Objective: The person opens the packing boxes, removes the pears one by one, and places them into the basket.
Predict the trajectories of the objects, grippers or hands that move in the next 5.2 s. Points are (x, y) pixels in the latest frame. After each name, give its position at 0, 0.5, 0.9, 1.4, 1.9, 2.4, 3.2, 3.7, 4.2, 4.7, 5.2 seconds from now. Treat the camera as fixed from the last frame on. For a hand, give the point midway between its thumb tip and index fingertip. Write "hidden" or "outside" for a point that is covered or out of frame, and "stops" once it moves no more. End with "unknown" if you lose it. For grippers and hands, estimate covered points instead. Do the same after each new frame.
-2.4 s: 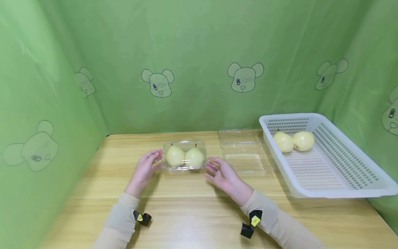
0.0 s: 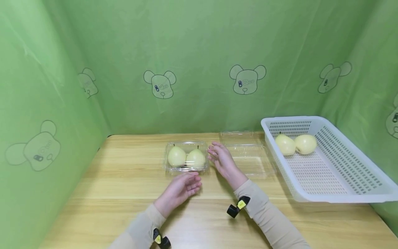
right hand: (221, 145) (222, 145) (223, 146) (221, 149) (218, 150) (216, 152) (214, 157) stops

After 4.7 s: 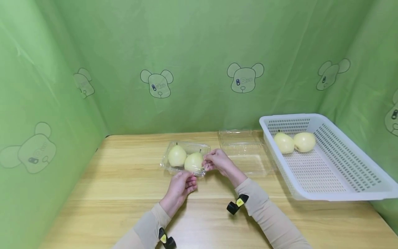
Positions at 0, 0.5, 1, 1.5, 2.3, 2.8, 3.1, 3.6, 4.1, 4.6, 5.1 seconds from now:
left hand: (203, 173) (203, 173) (205, 173) (206, 173) (198, 171) (192, 170) stops
right hand: (213, 158) (213, 158) (214, 158) (213, 154) (217, 152) (215, 151) (210, 157) (207, 162) (206, 158) (206, 156) (206, 153)

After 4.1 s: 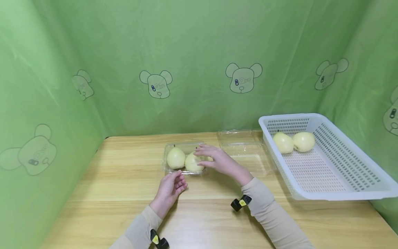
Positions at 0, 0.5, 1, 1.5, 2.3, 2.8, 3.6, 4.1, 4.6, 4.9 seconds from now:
clear plastic clamshell box: (185, 159) (185, 159) (185, 159) (187, 158) (187, 158) (187, 157) (187, 153) (187, 151) stops
left hand: (192, 172) (192, 171) (192, 171) (193, 172) (197, 173) (194, 166) (170, 147) (173, 143) (176, 148) (176, 153)
right hand: (206, 159) (205, 156) (205, 154) (207, 149) (209, 144) (211, 142) (214, 138) stops

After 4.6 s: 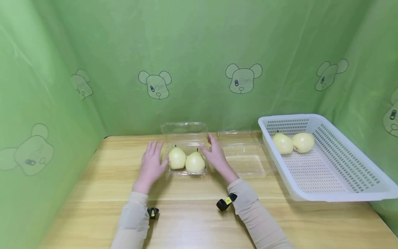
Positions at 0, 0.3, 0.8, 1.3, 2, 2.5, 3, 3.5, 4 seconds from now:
left hand: (175, 149) (175, 153) (176, 156) (176, 157) unknown

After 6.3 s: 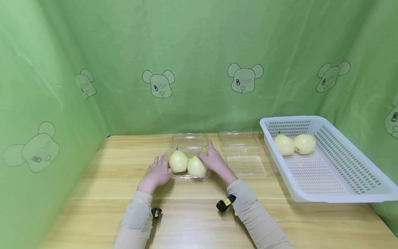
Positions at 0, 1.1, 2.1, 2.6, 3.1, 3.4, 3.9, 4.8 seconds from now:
pale yellow pear: (197, 166) (197, 166) (197, 165) (197, 164) (197, 164) (197, 162) (197, 158) (201, 151)
right hand: (213, 144) (205, 159) (202, 163) (200, 164) (200, 163) (200, 160) (201, 156) (204, 149)

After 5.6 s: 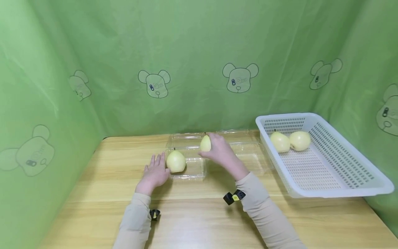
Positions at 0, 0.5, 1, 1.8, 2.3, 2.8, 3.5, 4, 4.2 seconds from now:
pale yellow pear: (209, 144) (218, 141) (226, 137) (240, 132) (248, 129) (258, 127) (274, 124) (283, 125) (285, 126)
right hand: (213, 143) (221, 139) (230, 136) (244, 130) (252, 127) (262, 125) (277, 121) (285, 122) (287, 123)

